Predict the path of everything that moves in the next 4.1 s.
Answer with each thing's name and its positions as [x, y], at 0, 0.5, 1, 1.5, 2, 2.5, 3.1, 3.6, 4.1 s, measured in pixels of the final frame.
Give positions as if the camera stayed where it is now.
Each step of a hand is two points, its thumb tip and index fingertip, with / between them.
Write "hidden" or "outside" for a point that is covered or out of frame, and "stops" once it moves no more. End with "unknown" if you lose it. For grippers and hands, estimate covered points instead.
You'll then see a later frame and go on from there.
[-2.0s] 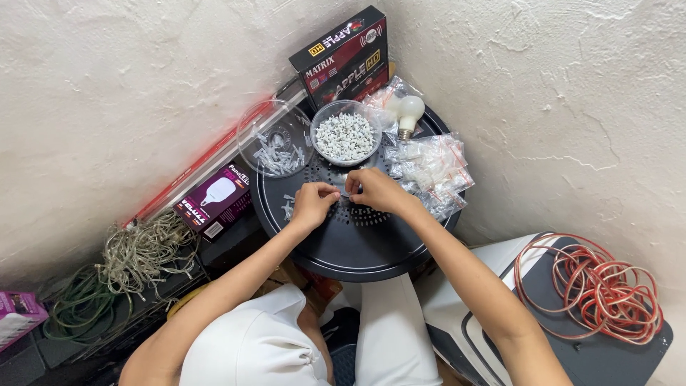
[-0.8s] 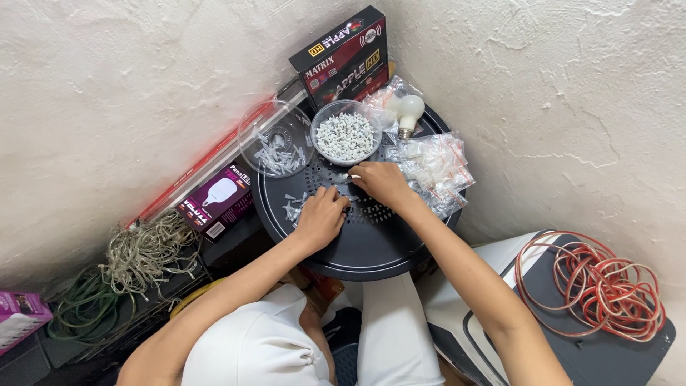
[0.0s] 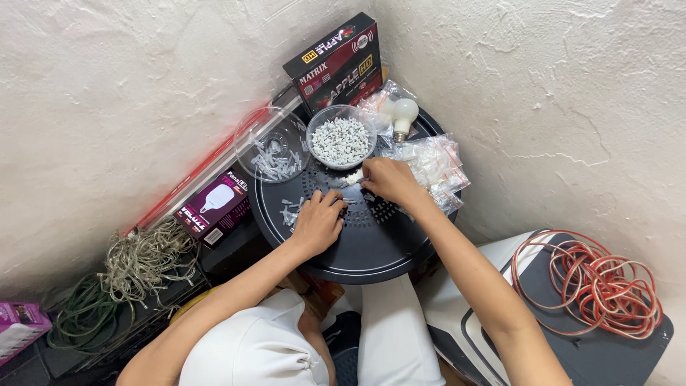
left hand: [339, 218]/[342, 208] [340, 218]/[342, 205] [285, 204]/[290, 194] [284, 212]/[290, 201] [290, 214]/[295, 206] stops
right hand: [366, 185]/[369, 179] [367, 199]/[371, 193] [319, 216]/[321, 207] [310, 220]/[308, 208] [311, 216]/[303, 206] [311, 215]/[309, 210] [314, 210]/[310, 209] [310, 214]/[309, 210] [309, 204]/[315, 208]

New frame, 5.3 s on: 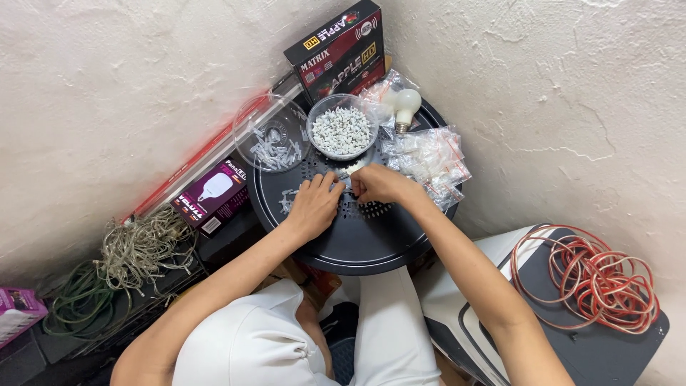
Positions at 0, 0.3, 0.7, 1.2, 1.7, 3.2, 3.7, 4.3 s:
small clear zip bag: hidden hidden hidden hidden [374, 117] [342, 175] [339, 173] [348, 188]
left hand: [332, 201]/[339, 186] [334, 201]/[342, 180] [338, 200]/[349, 175] [339, 200]/[345, 188] [335, 164]/[335, 150] [348, 192]/[341, 194] [348, 192]/[342, 194] [342, 186]/[340, 194]
right hand: [364, 203]/[359, 196] [358, 189]/[361, 187] [380, 113]/[384, 111] [382, 99]/[385, 95] [383, 127]/[377, 125] [351, 187]/[346, 187] [350, 186]/[346, 184] [352, 188]/[352, 185]

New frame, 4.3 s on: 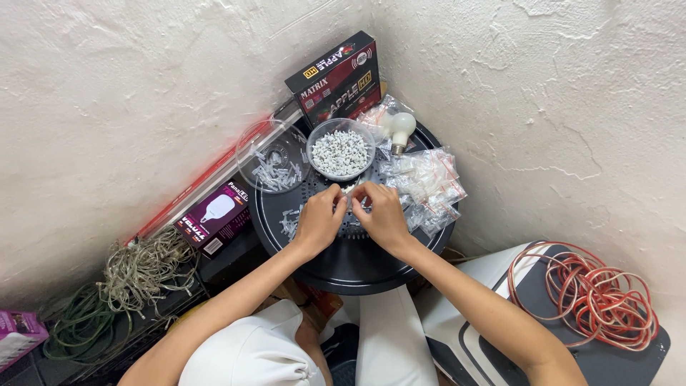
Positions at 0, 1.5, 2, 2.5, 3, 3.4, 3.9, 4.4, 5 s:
small clear zip bag: [348, 202] [343, 193] [345, 196] [340, 202] [342, 198] [333, 195] stops
left hand: [343, 199]/[341, 208] [359, 205]/[341, 170] [362, 206]/[357, 179] [359, 202]/[358, 186] [355, 202]/[353, 183] [342, 193]/[336, 186] [342, 192]/[338, 188] [344, 193]/[341, 192] [347, 201]/[341, 189]
right hand: [352, 201]/[352, 198] [353, 189]/[358, 184] [353, 192]/[355, 185] [341, 205]/[349, 209] [346, 195]/[342, 203] [370, 187]/[366, 179] [365, 194]/[362, 184] [366, 188]/[362, 184] [362, 186]/[360, 183]

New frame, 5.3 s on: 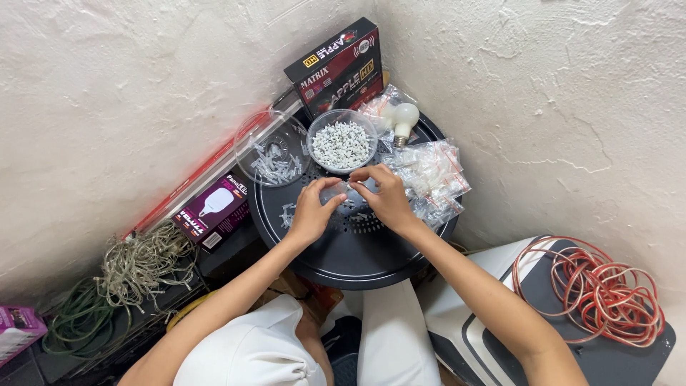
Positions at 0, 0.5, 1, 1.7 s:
left hand: [346, 196]/[340, 182] [326, 171]/[338, 173] [324, 177]/[340, 173] [334, 188]/[336, 178]
right hand: [351, 184]/[349, 178] [355, 187]/[354, 184] [346, 189]/[349, 184] [341, 184]/[331, 176]

